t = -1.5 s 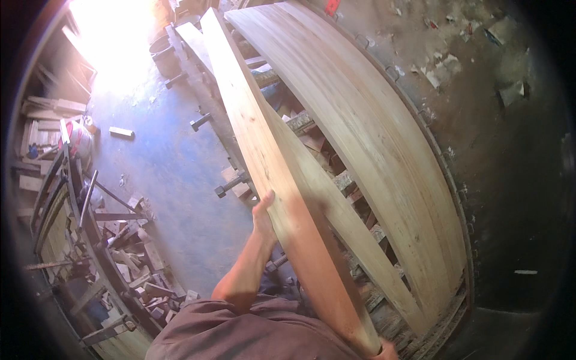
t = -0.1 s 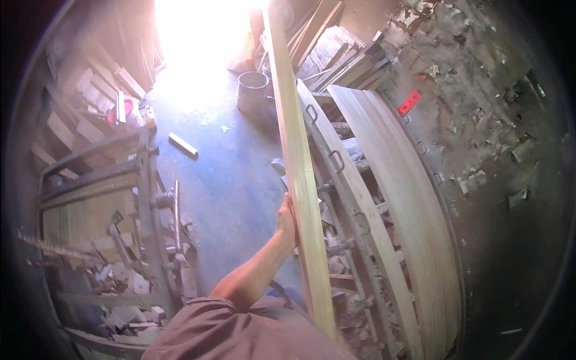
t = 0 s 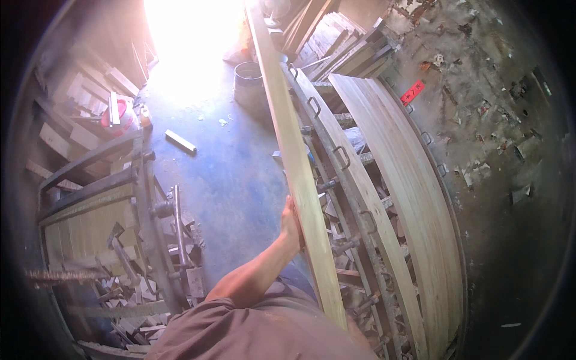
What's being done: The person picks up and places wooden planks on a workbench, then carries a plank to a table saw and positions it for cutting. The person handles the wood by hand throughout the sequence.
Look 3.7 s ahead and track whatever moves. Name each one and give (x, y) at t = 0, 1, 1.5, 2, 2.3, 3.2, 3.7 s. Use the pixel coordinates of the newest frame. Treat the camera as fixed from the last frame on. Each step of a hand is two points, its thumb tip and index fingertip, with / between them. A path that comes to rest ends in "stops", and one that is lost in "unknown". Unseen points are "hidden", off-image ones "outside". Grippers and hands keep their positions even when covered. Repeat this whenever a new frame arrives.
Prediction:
long wooden plank: (296, 166) (223, 65) (215, 32) (204, 14) (201, 5) outside outside
left hand: (285, 197)/(308, 198) (229, 78)/(238, 78) (216, 37)/(223, 37) (205, 17)/(211, 16) (202, 7)/(206, 7) outside outside

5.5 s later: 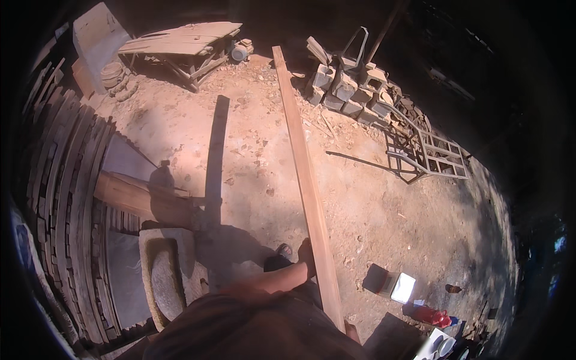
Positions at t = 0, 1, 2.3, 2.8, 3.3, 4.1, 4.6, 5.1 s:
long wooden plank: (311, 202) (290, 53) (272, 9) (269, 4) (264, 1) outside outside outside
left hand: (313, 246)/(322, 250) (285, 63)/(291, 65) (274, 12)/(280, 13) (271, 6)/(277, 7) (266, 3)/(271, 4) outside stops

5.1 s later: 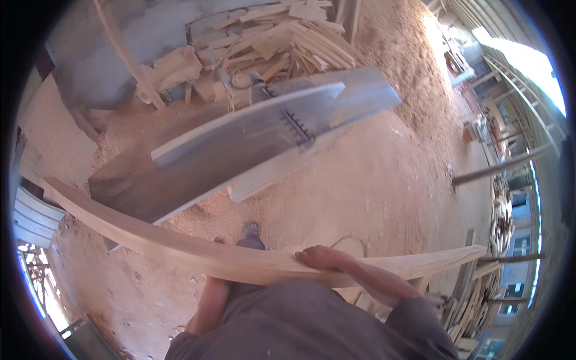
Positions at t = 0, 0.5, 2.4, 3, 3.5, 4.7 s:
long wooden plank: (256, 267) (299, 195) (272, 136) (296, 133) (303, 138) (310, 108)
left hand: (215, 250)/(220, 242) (243, 199)/(244, 191) (278, 121)/(264, 141) (274, 126)/(262, 140) (268, 132)/(254, 146) (322, 95)/(309, 112)
right hand: (298, 254)/(305, 260) (327, 171)/(331, 178) (241, 144)/(227, 144) (294, 133)/(279, 131) (384, 87)/(379, 84) (379, 92)/(371, 86)

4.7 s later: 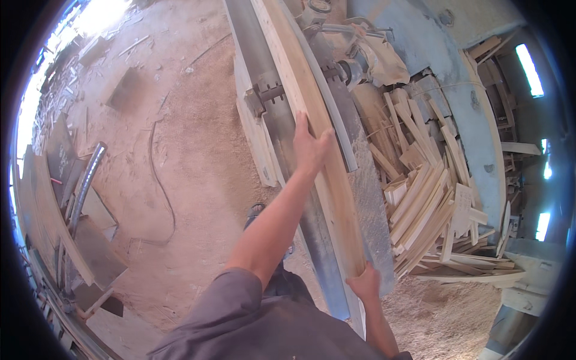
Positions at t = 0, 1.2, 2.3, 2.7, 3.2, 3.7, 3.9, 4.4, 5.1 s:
long wooden plank: (311, 117) (340, 199) (319, 110) (328, 130) (345, 135) (332, 130) (328, 132) (328, 162) (356, 125)
left hand: (331, 132)/(303, 113) (363, 227)/(333, 208) (332, 117)/(312, 106) (257, 167)/(257, 163) (266, 185)/(260, 178) (261, 178)/(255, 172) (285, 160)/(271, 146) (281, 170)/(272, 160) (266, 184)/(263, 175)
right hand: (350, 278)/(361, 266) (380, 321)/(381, 323) (373, 312)/(370, 311) (362, 295)/(377, 281) (357, 292)/(381, 281) (355, 285)/(372, 276) (355, 280)/(373, 270) (353, 294)/(368, 286) (365, 309)/(391, 298)

